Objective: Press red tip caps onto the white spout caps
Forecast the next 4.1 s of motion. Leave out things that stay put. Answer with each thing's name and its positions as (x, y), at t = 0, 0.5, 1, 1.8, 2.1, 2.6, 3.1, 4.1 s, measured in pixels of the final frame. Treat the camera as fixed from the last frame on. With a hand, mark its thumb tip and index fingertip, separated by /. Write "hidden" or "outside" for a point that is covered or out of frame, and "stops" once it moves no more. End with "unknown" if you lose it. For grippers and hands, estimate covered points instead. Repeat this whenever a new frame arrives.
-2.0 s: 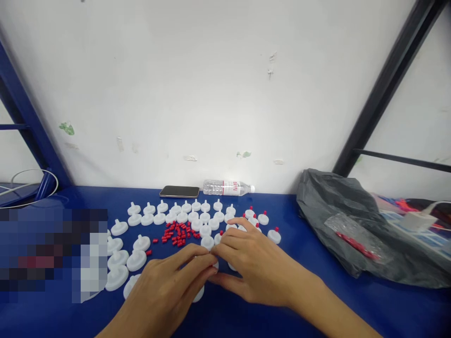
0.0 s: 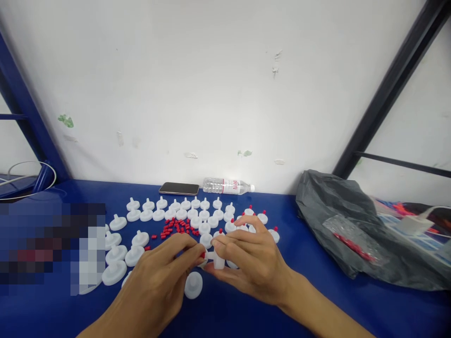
white spout cap: (218, 257) (231, 229) (220, 251) (216, 259) stops
small red tip cap: (202, 254) (220, 230) (217, 241) (218, 248) stops
left hand: (188, 253)/(209, 258) (173, 241)/(181, 237) (168, 245)/(176, 244) (176, 240)/(180, 243) (178, 241)/(183, 241) (181, 238)/(187, 239) (191, 245)/(198, 235) (192, 246)/(199, 241)
right hand: (210, 260)/(215, 255) (221, 232)/(222, 232) (215, 248)/(216, 244) (215, 242)/(214, 240) (215, 240)/(209, 234) (209, 254)/(201, 244) (214, 256)/(205, 254) (212, 252)/(203, 237)

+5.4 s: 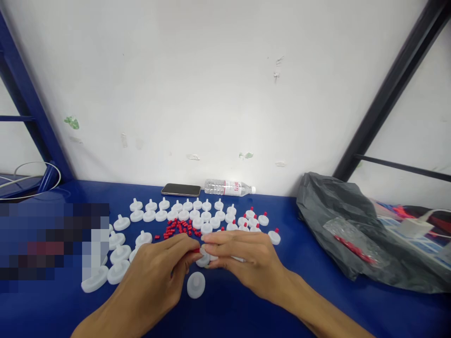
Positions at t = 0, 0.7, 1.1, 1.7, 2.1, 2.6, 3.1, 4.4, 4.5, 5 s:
white spout cap: (211, 252) (231, 229) (215, 236) (217, 244) (214, 251) hidden hidden hidden hidden hidden
white spout cap: (202, 259) (202, 259) (202, 259) (202, 259) (202, 259) (202, 251) (213, 243) (217, 247) (216, 251) (205, 242)
small red tip cap: (197, 251) (222, 227) (222, 233) hidden hidden hidden hidden hidden hidden hidden
left hand: (193, 248)/(199, 257) (176, 249)/(187, 234) (176, 250)/(186, 243) (178, 250)/(180, 251) (173, 247)/(176, 247) (176, 239)/(185, 233) (195, 241)/(203, 239) (193, 246)/(201, 248) (192, 247)/(202, 250) (180, 245)/(200, 241)
right hand: (211, 262)/(199, 254) (223, 230)/(219, 229) (220, 236)/(214, 235) (218, 243)/(206, 239) (214, 249)/(207, 246) (206, 272)/(196, 257) (216, 256)/(201, 251) (219, 253)/(210, 245) (219, 254)/(208, 246) (214, 250)/(207, 237)

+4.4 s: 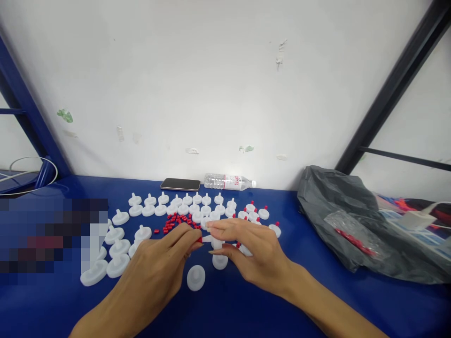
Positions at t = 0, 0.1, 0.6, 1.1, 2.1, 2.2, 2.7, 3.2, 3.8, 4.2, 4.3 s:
white spout cap: (216, 241) (215, 245) (203, 236) (200, 250) stops
white spout cap: (196, 277) (196, 277) (196, 277) (196, 277) (198, 275) (200, 270) (202, 263) (204, 255) (210, 244) (212, 245) (214, 246)
small red tip cap: hidden hidden hidden hidden (187, 239) (184, 239) (184, 241) (193, 248) (194, 244) (196, 244) hidden
left hand: (191, 240)/(200, 242) (190, 241)/(201, 244) (179, 239)/(200, 235) (168, 237)/(175, 234) (178, 241)/(180, 244) (179, 238)/(180, 243) (191, 241)/(195, 244) (193, 251)/(195, 250) (194, 246)/(193, 244) (195, 258)/(198, 263) (193, 257)/(195, 269)
right hand: (219, 247)/(209, 239) (219, 248)/(207, 240) (214, 244)/(206, 231) (199, 284)/(200, 258) (197, 289)/(197, 268) (199, 283)/(196, 265) (200, 276)/(198, 256) (204, 266)/(200, 249) (207, 257)/(204, 232) (207, 264)/(199, 238) (207, 269)/(202, 242)

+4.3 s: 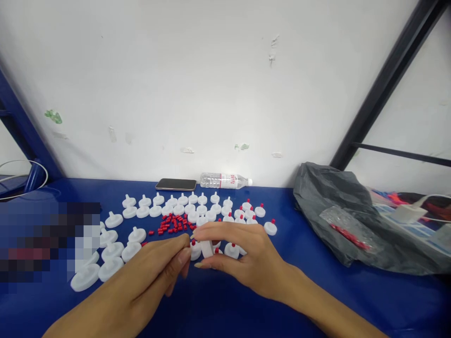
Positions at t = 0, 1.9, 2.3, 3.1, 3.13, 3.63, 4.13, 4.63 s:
white spout cap: (206, 247) (181, 266) hidden hidden hidden hidden hidden hidden
white spout cap with red tip: (270, 228) (270, 228) (270, 228) (270, 228) (270, 228) (272, 228) (281, 231) (281, 232)
left hand: (186, 259)/(189, 270) (175, 257)/(172, 273) (172, 259)/(180, 267) (180, 260)/(185, 270) (180, 261)/(185, 271) (182, 263)/(187, 272) (163, 243)/(171, 247) (164, 242)/(171, 245)
right hand: (199, 271)/(193, 243) (189, 277)/(188, 232) (190, 275)/(180, 243) (222, 239)/(212, 233) (222, 238)/(212, 232) (228, 233)/(224, 227) (241, 224)/(239, 220) (216, 244)/(198, 223)

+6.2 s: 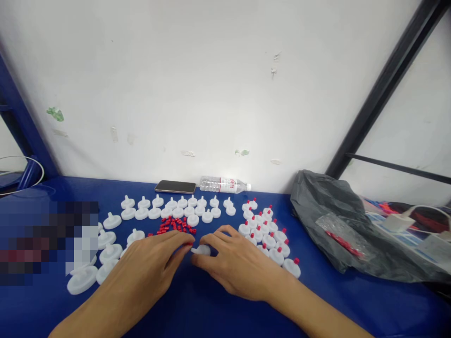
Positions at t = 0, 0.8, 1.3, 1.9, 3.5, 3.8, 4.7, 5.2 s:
white spout cap: (203, 251) (205, 248) (205, 248) (210, 249) (226, 232) (226, 232) (205, 242) (208, 242)
left hand: (185, 244)/(195, 244) (189, 245)/(198, 247) (187, 244)/(196, 247) (187, 256)/(190, 275) (135, 249)/(137, 254) (167, 253)/(175, 254) (177, 257)/(192, 236) (177, 257)/(193, 236)
right hand: (207, 264)/(197, 261) (215, 260)/(195, 258) (211, 255)/(195, 250) (204, 267)/(206, 248) (223, 221)/(226, 206) (226, 219)/(226, 205) (202, 253)/(200, 244) (206, 248)/(201, 243)

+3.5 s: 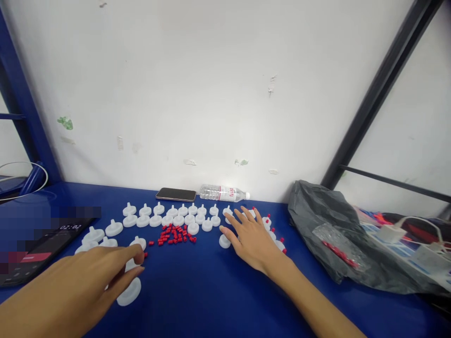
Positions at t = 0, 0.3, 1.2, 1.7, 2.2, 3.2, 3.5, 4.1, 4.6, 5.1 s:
white spout cap: (225, 241) (225, 241) (207, 251) (209, 250) (212, 247) (209, 260) stops
left hand: (138, 256)/(139, 262) (169, 261)/(176, 263) (178, 266)/(193, 245) (178, 266)/(194, 245) (191, 265)/(197, 258) (177, 270)/(191, 274) (188, 269)/(194, 270) (190, 260)/(194, 257) (187, 261)/(192, 260) (190, 261)/(199, 259)
right hand: (223, 230)/(226, 215) (226, 228)/(226, 214) (203, 262)/(201, 253) (207, 257)/(202, 252) (211, 253)/(207, 249) (212, 270)/(202, 258) (211, 270)/(197, 248) (212, 268)/(197, 242) stops

